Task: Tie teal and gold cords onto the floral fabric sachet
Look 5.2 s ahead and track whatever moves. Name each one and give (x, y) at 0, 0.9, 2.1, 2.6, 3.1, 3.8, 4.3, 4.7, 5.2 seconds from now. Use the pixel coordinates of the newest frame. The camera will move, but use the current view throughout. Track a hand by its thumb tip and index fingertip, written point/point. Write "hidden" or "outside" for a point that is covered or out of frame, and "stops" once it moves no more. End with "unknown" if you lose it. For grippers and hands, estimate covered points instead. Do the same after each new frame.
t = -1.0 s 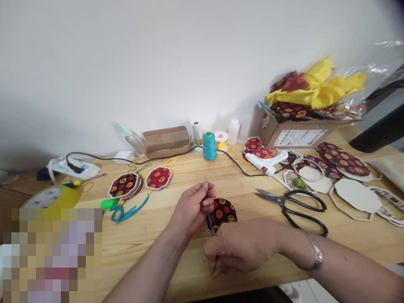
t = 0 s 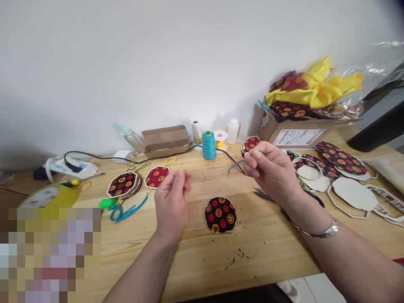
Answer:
teal cord: (240, 162) (214, 208) (211, 234) (208, 233) (208, 233) (207, 230) stops
black-handled scissors: (284, 205) (284, 205) (284, 205) (284, 205) (284, 205) (285, 202) (255, 187) (257, 195) (251, 201)
left hand: (183, 172)/(189, 174) (220, 190)/(223, 194) (222, 192)/(223, 199) (224, 195)/(229, 203) (224, 193)/(227, 200) (218, 189)/(220, 195) (218, 188)/(219, 193) (216, 187)/(218, 192) (219, 189)/(221, 194)
right hand: (253, 151)/(259, 158) (224, 235)/(213, 243) (220, 233)/(221, 242) (222, 184)/(223, 195) (230, 176)/(226, 175) (295, 208)/(286, 194) (249, 197)/(255, 190) (247, 201)/(255, 208) (240, 208)/(259, 216)

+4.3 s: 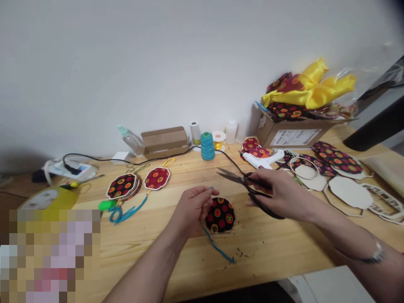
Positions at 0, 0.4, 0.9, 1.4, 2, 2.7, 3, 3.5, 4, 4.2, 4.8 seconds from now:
teal cord: (206, 231) (205, 229) (205, 230) (206, 231) (207, 231) (204, 227) (204, 226) (205, 224) (207, 228) (209, 227) (212, 226)
black-handled scissors: (251, 187) (253, 195) (248, 200) (245, 199) (245, 199) (287, 207) (287, 206) stops
left hand: (216, 188)/(217, 193) (214, 188)/(216, 192) (217, 189)/(219, 194) (221, 191)/(222, 198) (219, 191)/(221, 197) (207, 181)/(211, 188) (194, 172)/(214, 186) (189, 175)/(214, 176) (199, 180)/(216, 178) (201, 177)/(219, 178) (221, 191)/(225, 197)
right hand: (247, 197)/(253, 189) (245, 201)/(252, 208) (237, 208)/(256, 215) (236, 210)/(256, 212) (235, 208)/(255, 210) (295, 213)/(300, 216) (302, 208)/(301, 212) (206, 196)/(202, 194) (211, 193)/(213, 200) (213, 189)/(221, 199) (218, 186)/(224, 192)

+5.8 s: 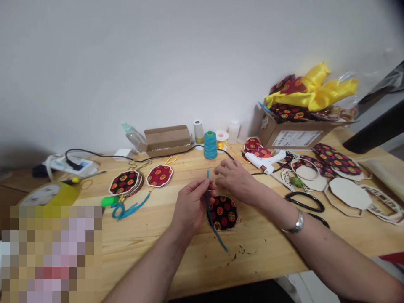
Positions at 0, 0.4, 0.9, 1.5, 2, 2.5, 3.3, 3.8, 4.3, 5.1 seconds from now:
teal cord: (209, 215) (209, 213) (211, 214) (213, 213) (212, 212) (213, 213) (214, 216) (224, 183) (227, 185) (215, 184)
thin gold cord: hidden (218, 180) (218, 179) (214, 191) (214, 190) (213, 190) hidden hidden hidden hidden
left hand: (213, 179)/(213, 182) (210, 179)/(210, 179) (210, 179)/(211, 179) (213, 181)/(217, 181) (213, 180)/(215, 181) (214, 181)/(216, 181) (222, 187)/(226, 187) (220, 189)/(225, 191) (222, 188)/(233, 196) (220, 188)/(219, 193)
right hand: (219, 184)/(219, 185) (221, 182)/(222, 186) (222, 174)/(223, 178) (219, 186)/(218, 192) (219, 187)/(217, 193) (218, 185)/(216, 191) (219, 179)/(227, 186) (242, 157)/(247, 164) (230, 169)/(233, 176) (215, 212)/(220, 216)

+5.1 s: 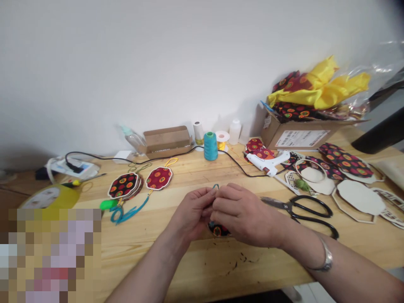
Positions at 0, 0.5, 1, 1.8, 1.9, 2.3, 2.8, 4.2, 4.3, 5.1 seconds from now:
teal cord: (215, 189) (212, 211) (210, 222) (203, 232) (203, 234) (202, 239) (200, 237) (209, 233) (208, 232) (205, 231)
black-handled scissors: (294, 208) (294, 208) (294, 208) (294, 208) (294, 208) (294, 208) (294, 208) (279, 203) (267, 191) (242, 199)
left hand: (219, 193)/(219, 198) (219, 189)/(218, 194) (216, 188)/(217, 192) (215, 188)/(217, 195) (216, 192)/(219, 199) (219, 197)/(219, 208) (214, 195)/(216, 204) (217, 187)/(220, 192) (216, 186)/(218, 190) (213, 186)/(217, 189)
right hand: (214, 219)/(220, 223) (210, 267)/(219, 266) (216, 290)/(221, 286) (220, 189)/(210, 174) (216, 183)/(212, 178) (226, 111)/(224, 122) outside (274, 222)/(269, 205) (256, 215)/(244, 197) (233, 199)/(244, 215)

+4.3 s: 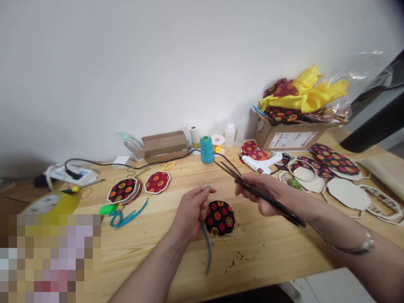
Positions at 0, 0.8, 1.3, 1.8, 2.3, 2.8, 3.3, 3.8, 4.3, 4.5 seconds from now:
black-handled scissors: (254, 189) (235, 198) (237, 196) (237, 195) (242, 200) (244, 194) (249, 190) (254, 184) stops
left hand: (212, 188)/(214, 192) (210, 187)/(214, 191) (214, 190)/(218, 194) (214, 190)/(218, 194) (205, 184)/(206, 188) (200, 182)/(202, 185) (191, 177)/(212, 180) (199, 184)/(221, 179) (208, 185)/(221, 182) (218, 193)/(224, 189)
right hand: (247, 212)/(237, 197) (227, 199)/(239, 214) (231, 197)/(248, 214) (231, 202)/(249, 211) (238, 217)/(252, 214) (239, 203)/(253, 200) (242, 184)/(247, 190) (214, 204)/(211, 202) (216, 197)/(218, 200) (219, 194)/(221, 198)

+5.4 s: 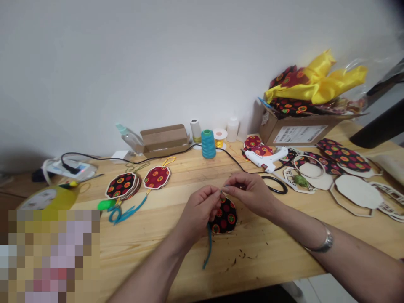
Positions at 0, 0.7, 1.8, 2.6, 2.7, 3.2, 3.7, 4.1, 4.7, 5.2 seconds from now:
thin gold cord: hidden hidden (226, 195) (226, 190) (227, 182) (225, 186) (223, 195) (223, 194) (225, 188) (227, 182)
left hand: (223, 191)/(223, 199) (217, 185)/(217, 192) (221, 189)/(221, 198) (222, 190)/(220, 200) (221, 190)/(219, 199) (221, 189)/(220, 198) (221, 189)/(220, 202) (223, 191)/(222, 203) (222, 191)/(222, 199) (221, 190)/(221, 198)
right hand: (224, 187)/(225, 190) (237, 206)/(242, 210) (229, 191)/(227, 194) (229, 185)/(227, 187) (231, 180)/(230, 183) (227, 185)/(224, 187) (223, 191)/(223, 192) (223, 189)/(224, 191) (226, 186)/(228, 191) (228, 176)/(228, 186)

